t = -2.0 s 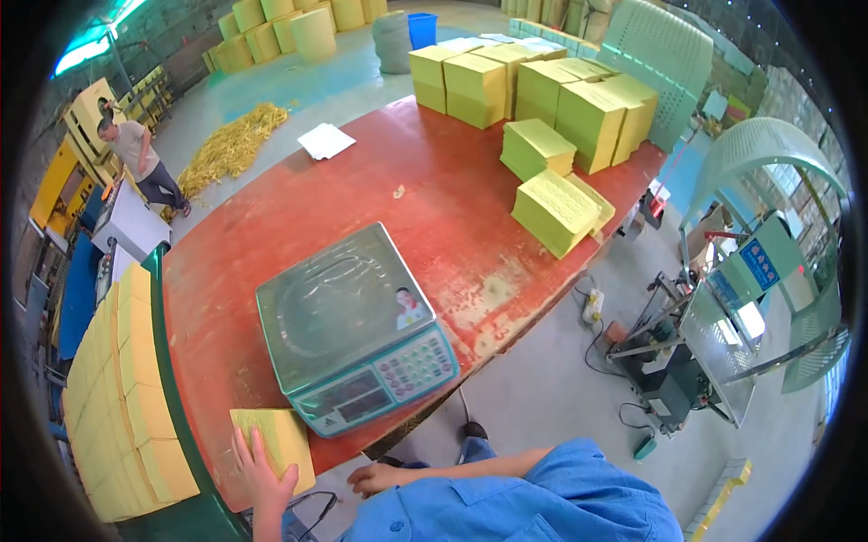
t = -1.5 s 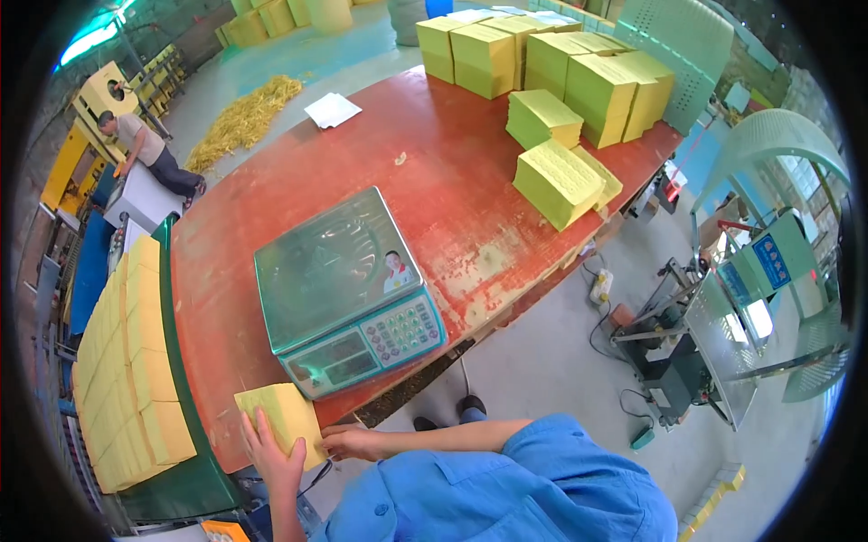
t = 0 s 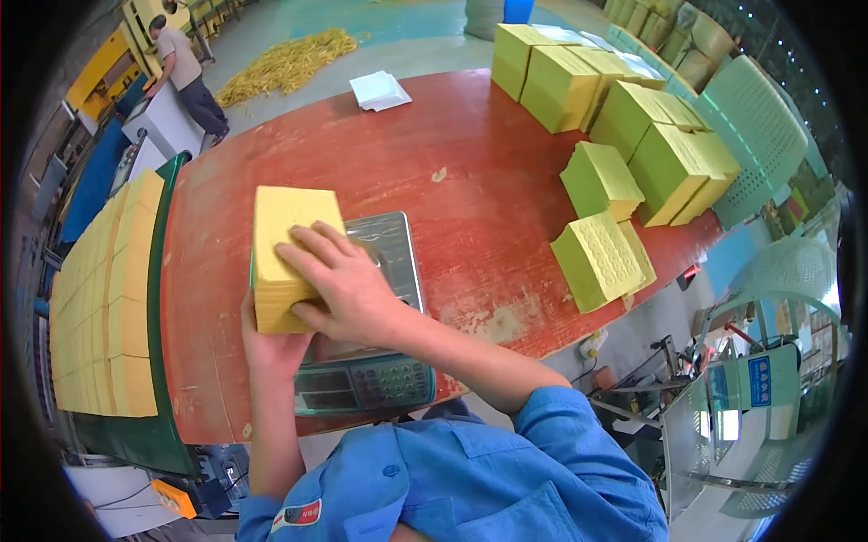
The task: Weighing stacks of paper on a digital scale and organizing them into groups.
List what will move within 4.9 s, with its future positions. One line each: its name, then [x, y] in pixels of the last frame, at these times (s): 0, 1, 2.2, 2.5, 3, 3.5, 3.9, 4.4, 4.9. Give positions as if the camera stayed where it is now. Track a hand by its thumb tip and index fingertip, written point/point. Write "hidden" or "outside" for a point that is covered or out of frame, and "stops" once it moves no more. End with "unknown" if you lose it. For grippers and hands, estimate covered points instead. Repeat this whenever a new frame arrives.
stack of yellow paper: [296, 257] [284, 276] [315, 275] stops
stack of embossed yellow paper: [594, 262] [594, 262] [546, 268] [482, 247] stops
thick uneven stack of yellow paper: [602, 180] [602, 180] [602, 180] [602, 180] [579, 181] [563, 182] [577, 188] [560, 191] [571, 277]
left hand: [249, 291]/[281, 264] [220, 287]/[245, 276] [541, 241]/[514, 210] [584, 205]/[575, 165] [574, 171]/[563, 176] [553, 167]/[540, 178] [569, 187]/[550, 177] [544, 304]/[558, 271] [570, 272]/[544, 256]
right hand: [305, 310]/[286, 247] [285, 331]/[255, 292] [584, 273]/[588, 252] [599, 267]/[601, 246] [624, 207]/[620, 201] [583, 226]/[579, 216] [603, 215]/[594, 210] [579, 165]/[571, 155] [578, 247]/[567, 223]

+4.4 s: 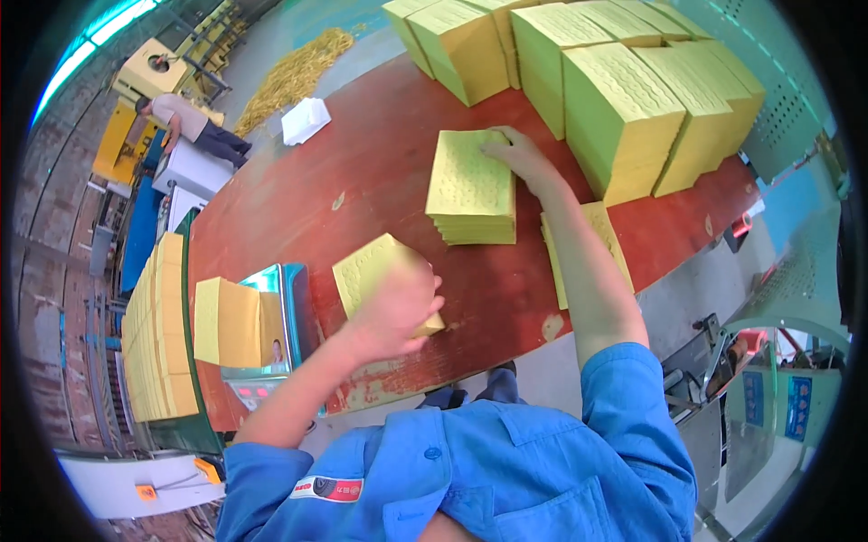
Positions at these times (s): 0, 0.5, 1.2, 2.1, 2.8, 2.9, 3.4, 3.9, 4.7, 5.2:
thick uneven stack of yellow paper: [472, 186] [450, 309] [470, 345] [441, 278] [427, 281] [426, 288] [485, 317] [378, 343] [147, 336] [162, 330]
left hand: [423, 336]/[439, 299] [413, 313]/[409, 286] [422, 346]/[450, 327] [449, 330]/[432, 286] [442, 323]/[434, 286] [419, 317]/[426, 280] [430, 318]/[457, 291] [356, 339]/[299, 284] [128, 327]/[152, 302] [150, 310]/[180, 291]
right hand: [483, 149]/[488, 132] [457, 270]/[456, 236] [524, 356]/[516, 351] [511, 301]/[499, 257] [482, 314]/[483, 278] [477, 323]/[476, 285] [576, 308]/[572, 282] [459, 303]/[430, 286] [198, 283]/[193, 280] [224, 286]/[218, 273]

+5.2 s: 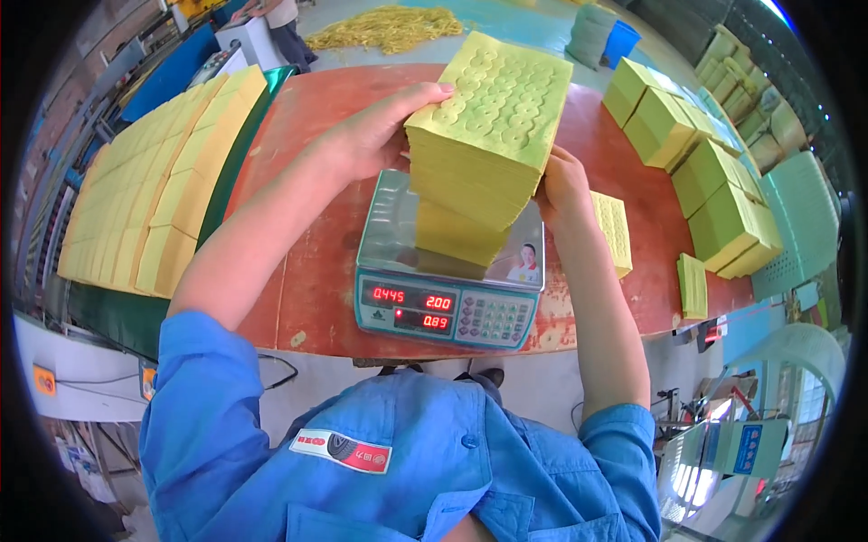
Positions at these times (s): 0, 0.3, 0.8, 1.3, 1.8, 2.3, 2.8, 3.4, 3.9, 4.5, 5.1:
thick uneven stack of yellow paper: [487, 129] [484, 137] [492, 135] [489, 139] [492, 144] stops
left hand: [448, 89]/[463, 113] [445, 101]/[460, 126] [457, 100]/[464, 124] [454, 100]/[460, 128] [403, 132]/[432, 139] [371, 166]/[383, 158] [294, 312]/[274, 293] [297, 304]/[281, 290] [327, 245]/[345, 243] [339, 258]/[351, 258] [536, 299]/[533, 279]
right hand: [534, 158]/[516, 140] [528, 154]/[514, 143] [525, 149]/[516, 148] [527, 157]/[517, 146] [536, 166]/[528, 156] [571, 176]/[552, 165] [632, 312]/[633, 300] [618, 317]/[621, 303] [612, 323]/[618, 308] [608, 326]/[616, 310] [693, 308]/[704, 301]

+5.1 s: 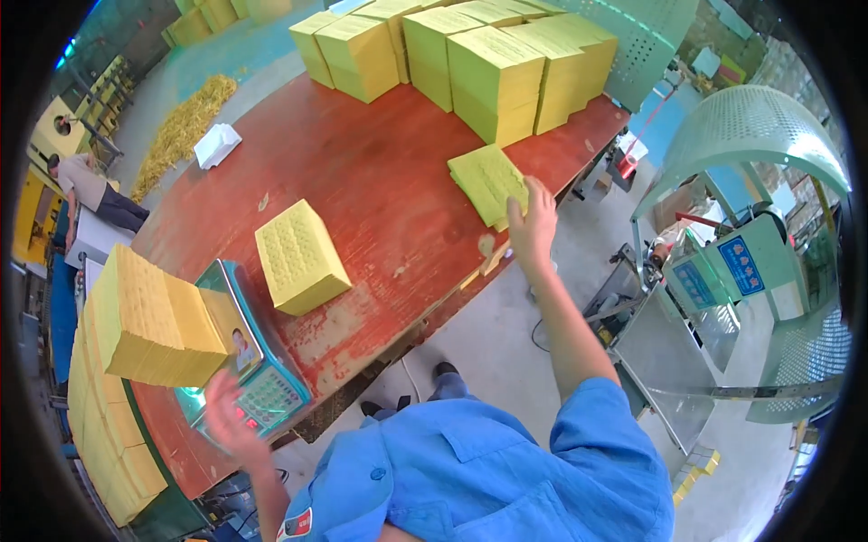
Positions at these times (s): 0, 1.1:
thin stack of yellow paper: [490, 186] [427, 228]
left hand: [228, 396]/[224, 378] [411, 234]/[398, 206]
right hand: [507, 208]/[517, 189] [456, 241]/[454, 219]

